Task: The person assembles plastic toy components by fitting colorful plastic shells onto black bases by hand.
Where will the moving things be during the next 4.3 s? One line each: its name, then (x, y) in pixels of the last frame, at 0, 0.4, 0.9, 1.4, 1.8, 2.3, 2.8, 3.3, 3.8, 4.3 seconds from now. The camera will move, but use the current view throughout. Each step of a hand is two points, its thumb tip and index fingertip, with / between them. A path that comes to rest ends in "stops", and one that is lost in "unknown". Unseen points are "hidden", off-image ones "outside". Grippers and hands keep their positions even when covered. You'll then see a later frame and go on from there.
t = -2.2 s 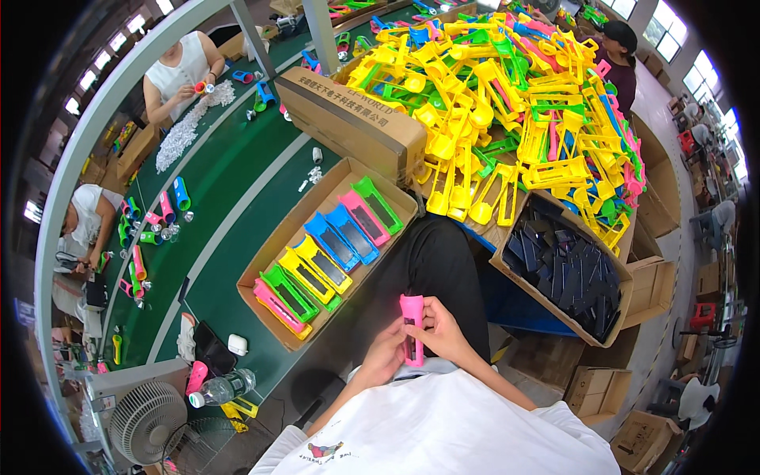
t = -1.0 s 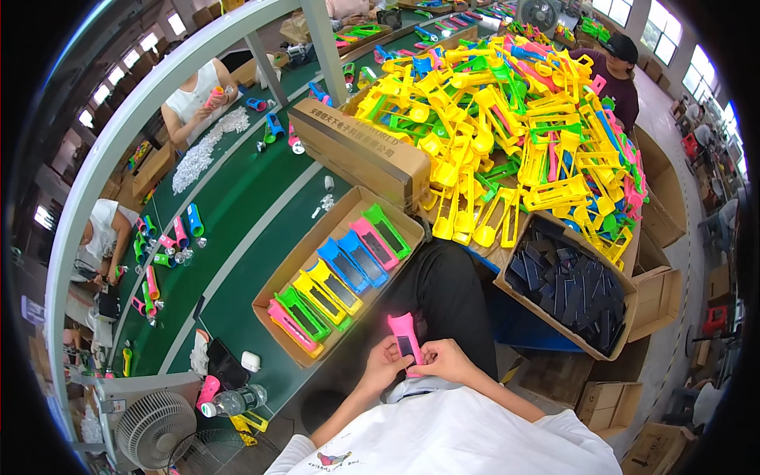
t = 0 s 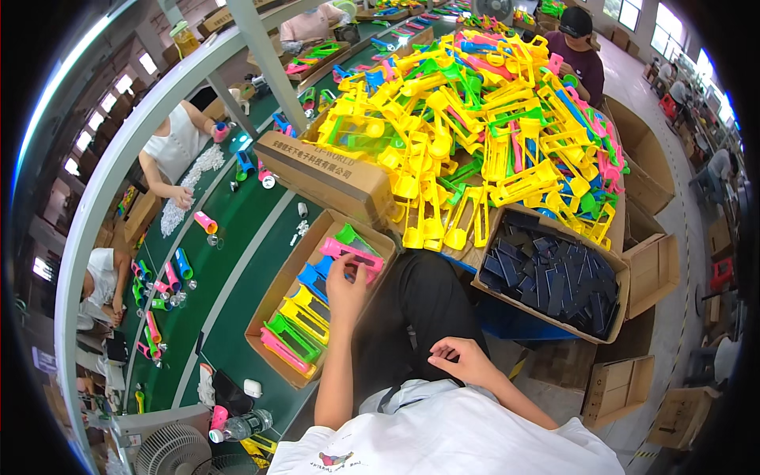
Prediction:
green plastic shell: hidden hidden hidden hidden hidden hidden (435, 345) (435, 355) (407, 325) (409, 332)
dark rectangular panel: hidden hidden hidden hidden hidden hidden hidden (451, 346) (420, 335) (414, 342)
left hand: (363, 267)/(351, 255) (355, 277)/(352, 266) (384, 264)/(383, 252) (446, 203)/(453, 188) (439, 203)/(444, 196) (465, 175)/(461, 151) (410, 360)/(407, 352) (434, 363)/(434, 362) (411, 338)/(410, 321) (412, 343)/(407, 322)
right hand: (430, 361)/(433, 353) (451, 348)/(454, 339) (540, 252)/(546, 240) (535, 257)/(538, 242) (532, 259)/(533, 244) (532, 252)/(534, 239) (542, 235)/(543, 227) (457, 352)/(450, 346) (421, 345)/(421, 342) (419, 340)/(423, 321)

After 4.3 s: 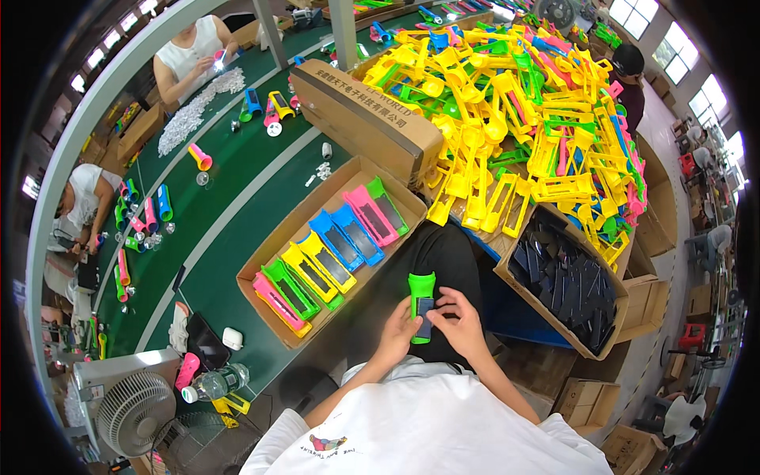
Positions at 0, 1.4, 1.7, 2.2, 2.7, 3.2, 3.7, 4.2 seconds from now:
green plastic shell: (420, 305) (419, 315) (424, 319) (423, 310) (410, 317) (400, 204) (383, 199) (390, 201)
dark rectangular panel: (424, 317) (419, 324) (423, 333) (423, 323) (411, 323) (399, 261) (387, 204) (392, 209)
left hand: (421, 317)/(419, 294) (419, 324)/(419, 301) (421, 324)/(426, 307) (422, 317)/(418, 300) (420, 329)/(414, 311) (315, 305)/(297, 286) (293, 296)/(278, 284) (288, 297)/(268, 283)
right hand: (430, 316)/(436, 297) (423, 320)/(425, 301) (417, 316)/(429, 304) (424, 312)/(431, 295) (414, 343)/(428, 339) (397, 240)/(415, 240) (385, 218)/(397, 218) (451, 289)/(455, 286)

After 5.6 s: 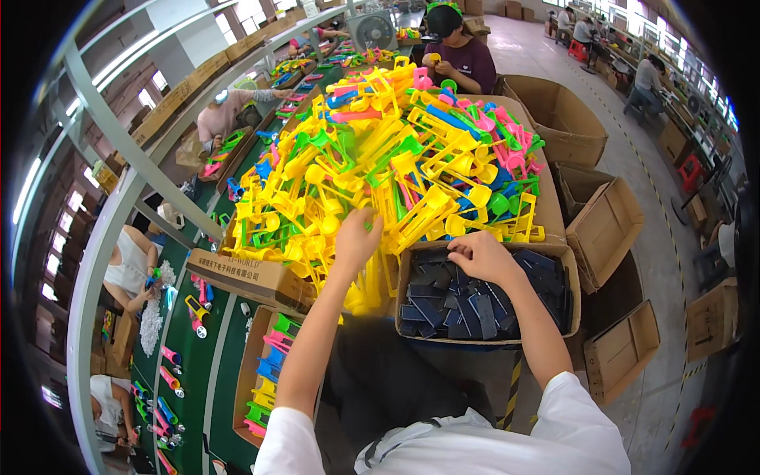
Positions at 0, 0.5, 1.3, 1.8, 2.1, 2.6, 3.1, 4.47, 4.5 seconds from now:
yellow plastic shell: hidden hidden (349, 348) (359, 393) (363, 409) (363, 412) (363, 415) (262, 423) (261, 423)
dark rectangular panel: hidden (447, 261) (361, 357) (368, 397) (370, 415) (371, 421) (367, 419) (268, 428) (268, 428)
left hand: (384, 222)/(377, 214) (369, 195)/(368, 201) (358, 360)/(350, 341) (370, 400)/(360, 383) (374, 413)/(369, 396) (374, 416)/(365, 402) (375, 421)/(365, 409) (285, 430)/(276, 426) (283, 430)/(275, 425)
right hand: (454, 254)/(456, 251) (441, 258)/(441, 244) (361, 352)/(365, 348) (369, 393)/(367, 382) (367, 413)/(362, 400) (362, 412)/(362, 400) (381, 432)/(383, 421) (399, 401)/(401, 390) (400, 399)/(402, 389)

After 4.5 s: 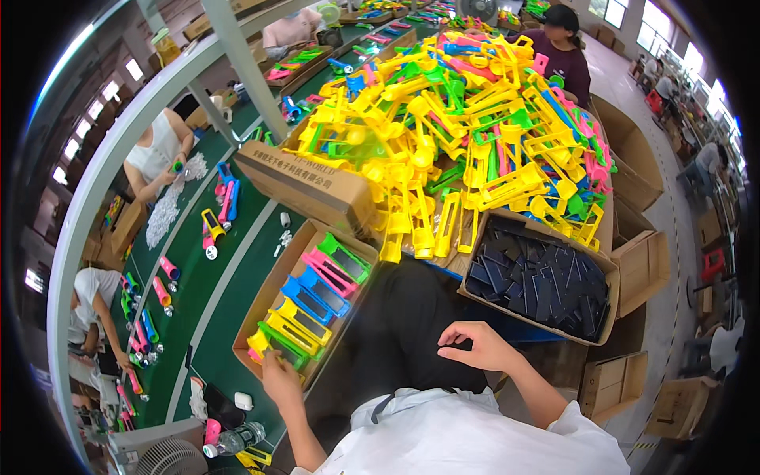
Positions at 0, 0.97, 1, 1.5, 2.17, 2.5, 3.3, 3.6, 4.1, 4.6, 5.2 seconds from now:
yellow plastic shell: hidden hidden hidden hidden (465, 164) (450, 174) (426, 372) (398, 353) (379, 347) (374, 349) (377, 368)
dark rectangular panel: hidden hidden hidden hidden (539, 213) (539, 218) (510, 257) (422, 334) (385, 357) (380, 358) (378, 378)
left hand: (285, 362)/(277, 355) (437, 241)/(438, 227) (443, 228)/(443, 214) (461, 164)/(457, 158) (462, 175)/(454, 169) (436, 158)/(442, 168) (413, 359)/(434, 363) (394, 351)/(405, 341) (385, 351)/(389, 338) (385, 352)/(383, 337) (382, 367)/(388, 352)
right hand: (440, 357)/(442, 347) (524, 243)/(534, 239) (522, 242)/(532, 239) (530, 229)/(534, 228) (533, 229)/(526, 222) (532, 230)/(522, 227) (509, 259)/(509, 252) (442, 328)/(434, 322) (395, 347)/(392, 331) (389, 350)/(389, 331) (377, 369)/(380, 352)

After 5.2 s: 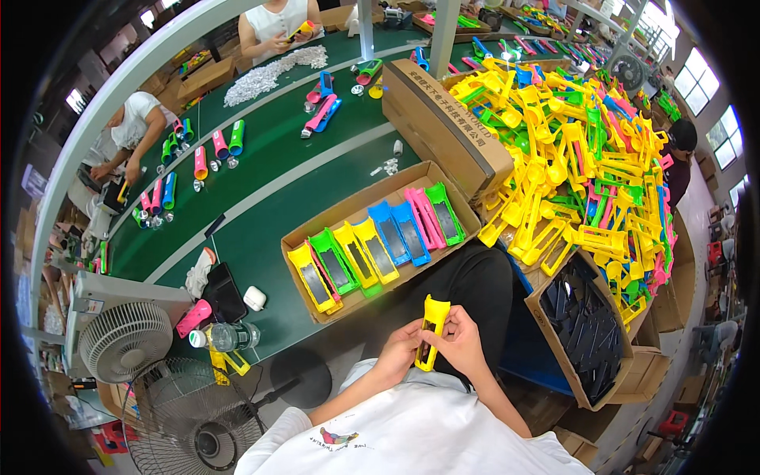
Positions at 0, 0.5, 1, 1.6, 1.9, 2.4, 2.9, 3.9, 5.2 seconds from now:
yellow plastic shell: (431, 332) (427, 319) (405, 331) (329, 268) (335, 259) (328, 259) (332, 263) stops
dark rectangular panel: (426, 342) (422, 335) (404, 337) (362, 291) (341, 267) stops
yellow plastic shell: hidden hidden hidden hidden hidden hidden hidden (518, 251) (449, 317)
dark rectangular panel: hidden hidden hidden hidden hidden hidden hidden (565, 282) (447, 327)
left hand: (424, 333)/(435, 321) (422, 331)/(421, 317) (409, 341)/(407, 320) (352, 285)/(330, 267) (357, 283)/(338, 268) (333, 286)/(330, 267) (481, 265)/(495, 249) (512, 245)/(519, 241) (441, 320)/(444, 303)
right hand: (425, 333)/(435, 318) (427, 323)/(437, 311) (407, 359)/(414, 352) (391, 348)/(393, 332) (424, 361)/(425, 350) (579, 313)/(585, 301) (581, 288)/(582, 285) (561, 296)/(565, 283) (446, 331)/(456, 313)

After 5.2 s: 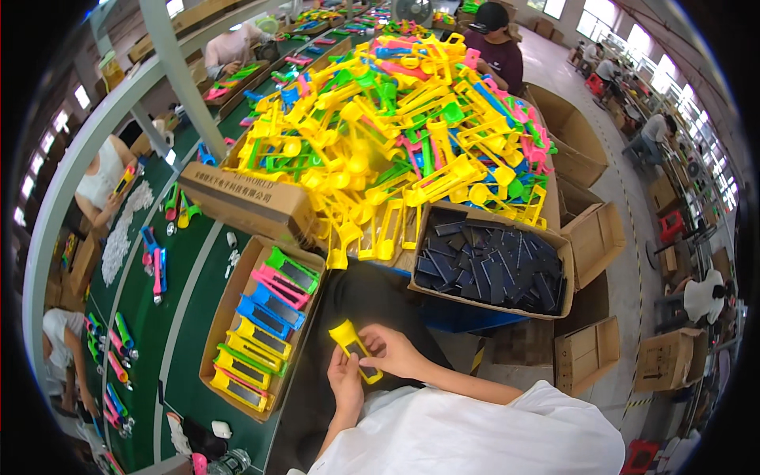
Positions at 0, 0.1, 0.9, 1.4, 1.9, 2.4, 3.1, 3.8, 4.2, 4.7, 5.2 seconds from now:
yellow plastic shell: (354, 350) (357, 351) (362, 366) (360, 360) (339, 359) (327, 367) (251, 336) stops
dark rectangular panel: (361, 357) (362, 359) (365, 366) (367, 370) (348, 363) (338, 370) (301, 356) (267, 340) (267, 340) hidden hidden
left hand: (355, 354)/(349, 338) (355, 355)/(350, 338) (361, 369)/(366, 361) (360, 363)/(359, 348) (344, 358)/(342, 343) (337, 364)/(335, 355) (337, 388)/(350, 387) (336, 384)/(340, 383) (359, 341)/(355, 331) (391, 179)/(389, 174) (393, 178)/(384, 170)
right hand: (363, 361)/(360, 341) (363, 362)/(360, 337) (354, 366)/(368, 354) (362, 358)/(368, 352) (355, 380)/(349, 374) (355, 379)/(355, 385) (265, 356)/(273, 351) (269, 363)/(278, 353) (426, 313)/(415, 305) (460, 239)/(460, 234) (452, 241)/(449, 230)

